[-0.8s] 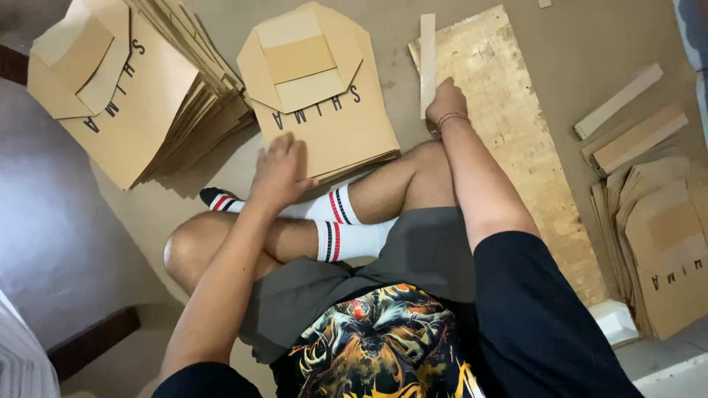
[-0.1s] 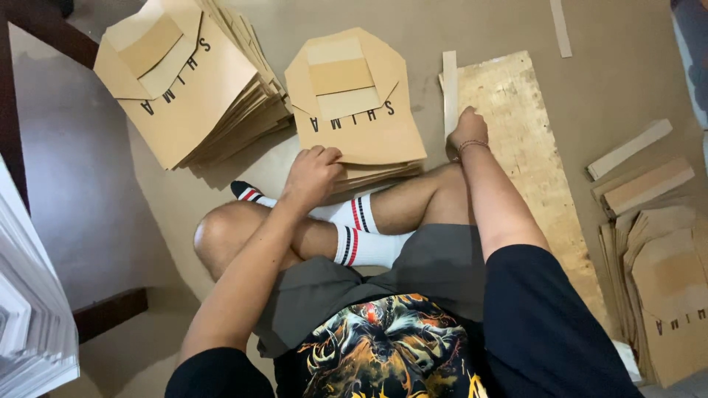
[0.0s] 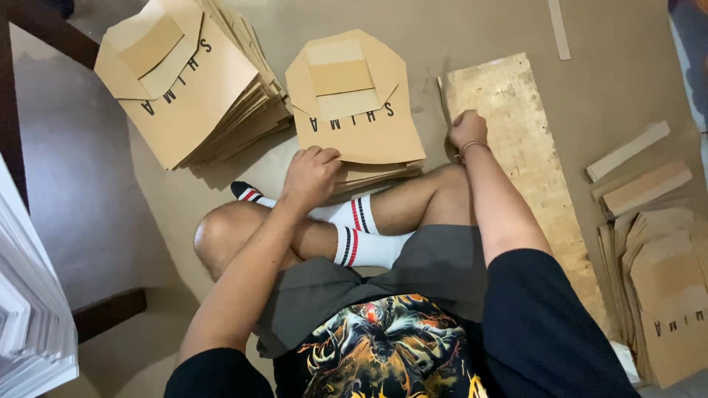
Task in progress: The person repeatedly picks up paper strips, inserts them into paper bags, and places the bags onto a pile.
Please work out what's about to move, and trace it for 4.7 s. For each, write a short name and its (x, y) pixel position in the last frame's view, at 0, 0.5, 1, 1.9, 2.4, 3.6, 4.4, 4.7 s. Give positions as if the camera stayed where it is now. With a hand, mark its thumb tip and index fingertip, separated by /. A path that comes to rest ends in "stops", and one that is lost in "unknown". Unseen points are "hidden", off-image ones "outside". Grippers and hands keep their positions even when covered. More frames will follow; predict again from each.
cardboard strip: (445, 105) (416, 140) hidden hidden hidden hidden hidden hidden
brown paper bag with folded base: (354, 102) (354, 89) (362, 97) (359, 105) (384, 88) (183, 91) (137, 54) (137, 54)
left hand: (333, 171)/(338, 166) (328, 140)/(334, 128) (325, 155)/(334, 146) (350, 174)/(339, 160) (339, 145)/(345, 139) (148, 146)/(122, 126) (242, 107)/(241, 137) (201, 101)/(229, 132)
right hand: (458, 129)/(460, 123) (452, 165)/(446, 138) (386, 165)/(398, 166) (382, 175)/(393, 155) (400, 133)/(415, 114) (402, 145)/(399, 153) (391, 149)/(394, 145) (393, 159)/(407, 163)

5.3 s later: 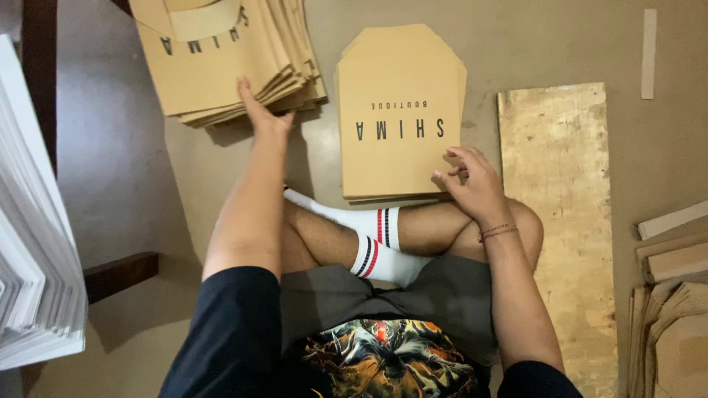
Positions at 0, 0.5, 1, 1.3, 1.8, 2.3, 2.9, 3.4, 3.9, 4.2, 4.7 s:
stack of SHIMA Boutique paper bags: (400, 114) (402, 115) (403, 118) (410, 87) (424, 117) (419, 117) (390, 98) (398, 30) outside stops
cardboard strip: (675, 219) (675, 219) (675, 219) (675, 219) (675, 219) (675, 219) (675, 219) (675, 219) (675, 219) (675, 219) outside
left hand: (241, 89)/(264, 94) (312, 96)/(312, 107) (379, 129)/(358, 139) (383, 115)/(352, 106) (399, 153)/(362, 102) (385, 156)/(364, 116) (359, 92)/(339, 87) (350, 82)/(330, 73) (401, 155)/(399, 135) (403, 179)/(400, 148) (408, 183)/(396, 147)
right hand: (436, 172)/(448, 150) (434, 153)/(464, 131) (441, 130)/(443, 135) (453, 124)/(468, 109) (452, 159)/(492, 114) (445, 169)/(467, 126) (440, 152)/(447, 133) (431, 75)/(439, 67) (469, 53)/(460, 57) (615, 164)/(621, 167) (653, 217)/(653, 216)

